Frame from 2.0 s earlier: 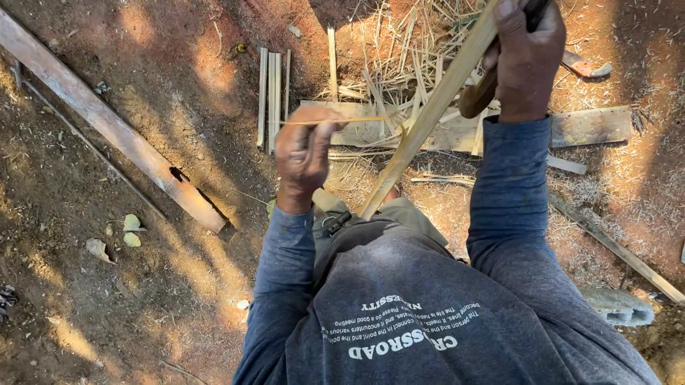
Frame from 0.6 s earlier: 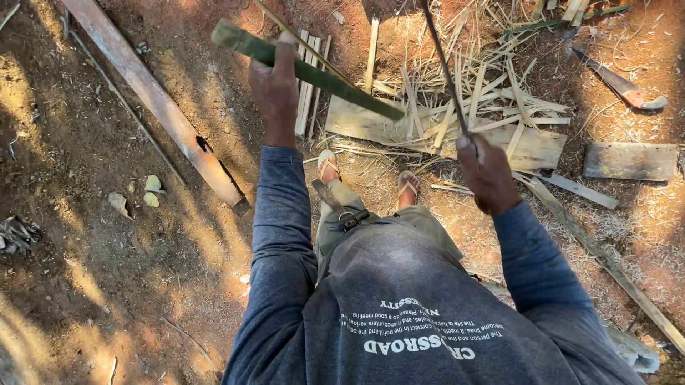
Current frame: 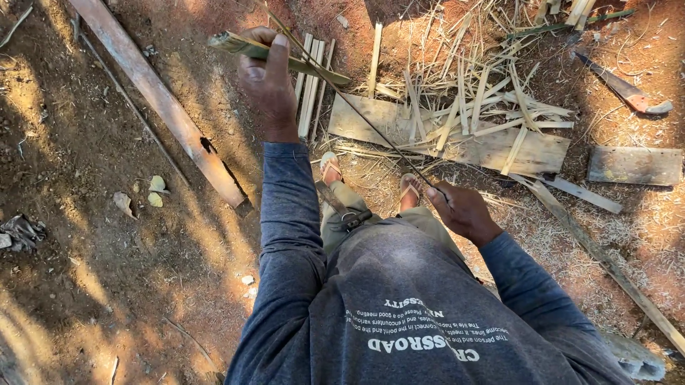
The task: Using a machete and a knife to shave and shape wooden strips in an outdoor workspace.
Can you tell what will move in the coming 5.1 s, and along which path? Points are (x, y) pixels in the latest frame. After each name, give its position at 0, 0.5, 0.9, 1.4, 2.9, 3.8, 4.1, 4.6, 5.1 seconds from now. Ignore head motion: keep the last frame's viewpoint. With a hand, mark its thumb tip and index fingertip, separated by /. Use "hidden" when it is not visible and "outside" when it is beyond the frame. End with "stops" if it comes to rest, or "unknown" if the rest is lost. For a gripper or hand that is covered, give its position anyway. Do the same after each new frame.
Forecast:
long dark machete with wooden handle: (348, 102) (339, 73) (361, 81) (352, 101) (426, 87) (411, 114) (393, 82) (375, 41) (367, 79)
flat bamboo strip with green back: (280, 59) (303, 69) (292, 72) (270, 84) (352, 91) (379, 115) (379, 96) (394, 73) (397, 56)
left hand: (278, 41)/(272, 42) (307, 54)/(298, 49) (273, 39)/(274, 46) (219, 34)/(228, 45) (342, 105)/(336, 101) (388, 127)/(390, 131) (376, 121)/(380, 123) (375, 125)/(382, 136) (380, 118)/(387, 131)
right hand: (430, 192)/(436, 197) (380, 150)/(386, 155) (406, 152)/(413, 155) (406, 166)/(414, 175) (437, 134)/(439, 139) (427, 153)/(431, 150) (431, 125)/(436, 125) (432, 80)/(455, 84) (436, 87)/(460, 92)

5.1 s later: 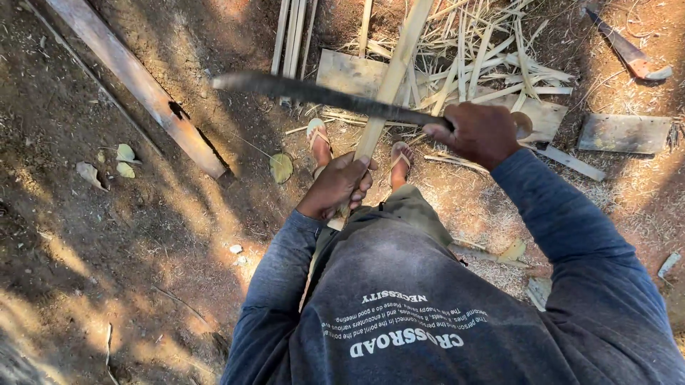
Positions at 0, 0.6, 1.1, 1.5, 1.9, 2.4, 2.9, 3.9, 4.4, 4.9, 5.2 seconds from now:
long dark machete with wooden handle: (353, 103) (403, 18) (355, 108) (438, 44) outside outside outside (348, 8) (359, 33) outside outside
flat bamboo strip with green back: (390, 86) (399, 94) (383, 88) (384, 94) (387, 96) (384, 100) (377, 74) (366, 96) (375, 61) (407, 81) (379, 45)
left hand: (364, 160)/(373, 173) (369, 173)/(375, 182) (362, 168)/(367, 179) (355, 180)/(357, 189) (355, 183)/(355, 193) (353, 180)/(357, 191) (340, 169)/(350, 175) (331, 162)/(357, 150) (355, 129)/(366, 108) (339, 201)/(351, 172) (349, 148)/(345, 119)
right hand: (433, 125)/(461, 126) (461, 90)/(486, 98) (440, 114)/(470, 111) (466, 74)/(492, 77) (479, 55)/(504, 58) (481, 54)/(504, 70) (552, 32)/(553, 48) (457, 73)/(486, 78) (469, 95)/(497, 94) outside/(562, 23) (535, 25)/(538, 53)

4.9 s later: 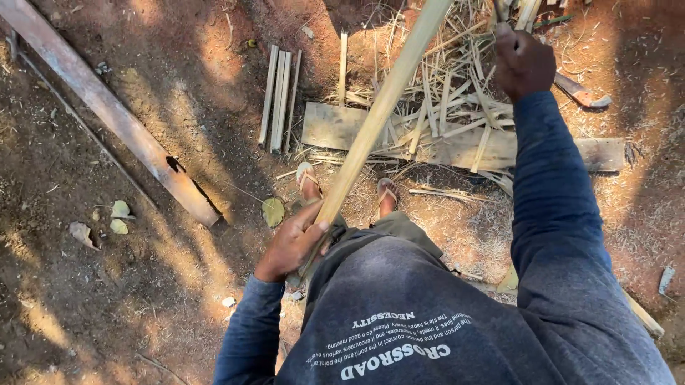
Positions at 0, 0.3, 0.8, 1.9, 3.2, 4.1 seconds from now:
long dark machete with wooden handle: (499, 9) (465, 23) (327, 139) (405, 76) (437, 37) (378, 67)
flat bamboo strip with green back: (380, 112) (355, 86) (369, 77) (323, 84) (383, 104) (383, 100)
left hand: (327, 218)/(337, 193) (334, 172)/(331, 148) (349, 155)/(347, 153) (331, 100)/(340, 86) (356, 188)/(350, 194) (352, 183)/(338, 180)
right hand: (498, 36)/(508, 65) (480, 66)/(490, 89) (410, 151)/(437, 137) (416, 138)/(399, 137) (469, 102)/(496, 106) (454, 111)/(481, 118)

